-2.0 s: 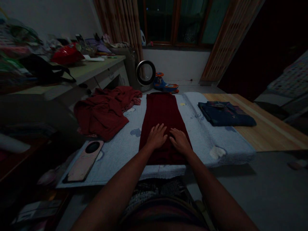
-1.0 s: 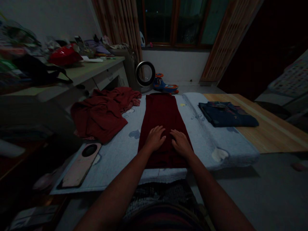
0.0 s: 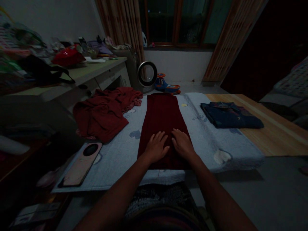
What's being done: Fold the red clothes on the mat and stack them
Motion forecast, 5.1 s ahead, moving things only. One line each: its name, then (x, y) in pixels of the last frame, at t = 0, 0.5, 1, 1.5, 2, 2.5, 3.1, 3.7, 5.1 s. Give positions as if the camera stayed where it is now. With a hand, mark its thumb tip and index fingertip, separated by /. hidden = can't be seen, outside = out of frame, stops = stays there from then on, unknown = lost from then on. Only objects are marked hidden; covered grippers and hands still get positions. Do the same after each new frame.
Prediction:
left hand: (168, 147)/(168, 136) (168, 147)/(168, 136) (169, 147)/(168, 136) (166, 135)/(167, 129) (165, 132)/(163, 123) (166, 133)/(163, 123) (168, 135)/(163, 123) (167, 134)/(163, 124) (164, 114)/(163, 108)
right hand: (173, 140)/(170, 133) (171, 142)/(172, 133) (172, 132)/(172, 124) (170, 134)/(170, 126) (170, 133)/(173, 124) (170, 124)/(170, 121) (167, 119)/(171, 114) (163, 119)/(164, 113) (169, 113)/(173, 112)

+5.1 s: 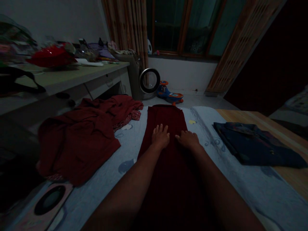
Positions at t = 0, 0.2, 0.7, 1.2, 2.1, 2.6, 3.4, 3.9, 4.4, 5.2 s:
left hand: (169, 134)/(167, 126) (168, 134)/(167, 126) (168, 134)/(166, 126) (168, 134)/(166, 126) (168, 125)/(164, 121) (164, 115)/(158, 114) (160, 112)/(162, 105) (169, 127)/(165, 122) stops
right hand: (175, 134)/(180, 132) (171, 128)/(170, 122) (169, 131)/(173, 125) (171, 129)/(171, 122) (169, 131)/(172, 125) (168, 131)/(172, 125) (168, 131)/(172, 125) (170, 130)/(172, 125) (176, 129)/(176, 121) (174, 129)/(177, 124)

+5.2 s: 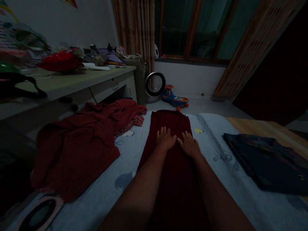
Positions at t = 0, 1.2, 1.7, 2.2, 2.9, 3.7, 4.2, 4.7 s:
left hand: (175, 136)/(169, 129) (176, 137)/(169, 129) (175, 137)/(168, 129) (166, 134)/(166, 129) (168, 129)/(167, 124) (168, 119)/(162, 115) (165, 137)/(164, 130) (163, 143)/(162, 134)
right hand: (178, 138)/(182, 133) (179, 123)/(179, 118) (180, 124)/(181, 120) (171, 136)/(168, 131) (169, 141)/(168, 133) (168, 141)/(169, 133) unknown

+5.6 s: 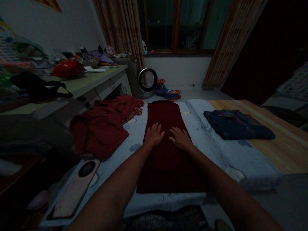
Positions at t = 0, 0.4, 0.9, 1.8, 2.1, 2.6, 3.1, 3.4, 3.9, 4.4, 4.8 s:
left hand: (164, 132)/(161, 125) (164, 135)/(165, 129) (170, 155)/(166, 143) stops
right hand: (170, 138)/(170, 130) (176, 137)/(178, 130) (170, 144)/(169, 136) (171, 152)/(170, 143) (172, 152)/(171, 143) (179, 153)/(181, 143) (173, 161)/(171, 151) (173, 161)/(171, 151) (174, 161)/(174, 149) (173, 159)/(172, 149) (182, 162)/(182, 150)

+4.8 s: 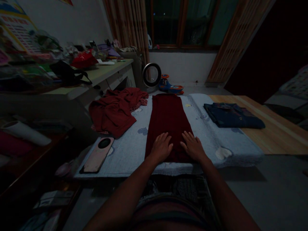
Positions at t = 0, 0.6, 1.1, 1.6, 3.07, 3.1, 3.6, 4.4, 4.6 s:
left hand: (172, 144)/(171, 137) (182, 159)/(180, 147) (182, 162)/(184, 156) (180, 158)/(181, 157) (171, 144)/(170, 135) (171, 143)/(170, 135) (168, 133)/(167, 125) (167, 124)/(167, 119) (166, 124)/(166, 118)
right hand: (181, 142)/(181, 134) (182, 140)/(181, 133) (184, 140)/(182, 132) (188, 143)/(185, 136) (177, 142)/(181, 133) (177, 140)/(182, 132) (170, 134)/(171, 127) (172, 124)/(173, 118) (169, 125)/(169, 119)

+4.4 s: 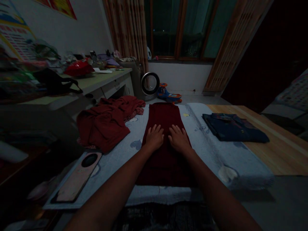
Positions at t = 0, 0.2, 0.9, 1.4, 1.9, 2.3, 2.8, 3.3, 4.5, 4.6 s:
left hand: (163, 136)/(164, 131) (162, 136)/(162, 130) (159, 134)/(158, 128) (163, 153)/(163, 143) (163, 152)/(163, 143) (166, 164)/(167, 152) (169, 173)/(168, 155) (169, 173)/(168, 155) (164, 157)/(161, 145) (163, 158)/(161, 145)
right hand: (169, 137)/(169, 129) (165, 138)/(165, 131) (175, 138)/(181, 131) (165, 152)/(167, 142) (173, 153)/(176, 143) (169, 158)/(169, 148) (168, 166)/(169, 152) (181, 168)/(179, 156) (167, 156)/(169, 144) (171, 156)/(172, 145)

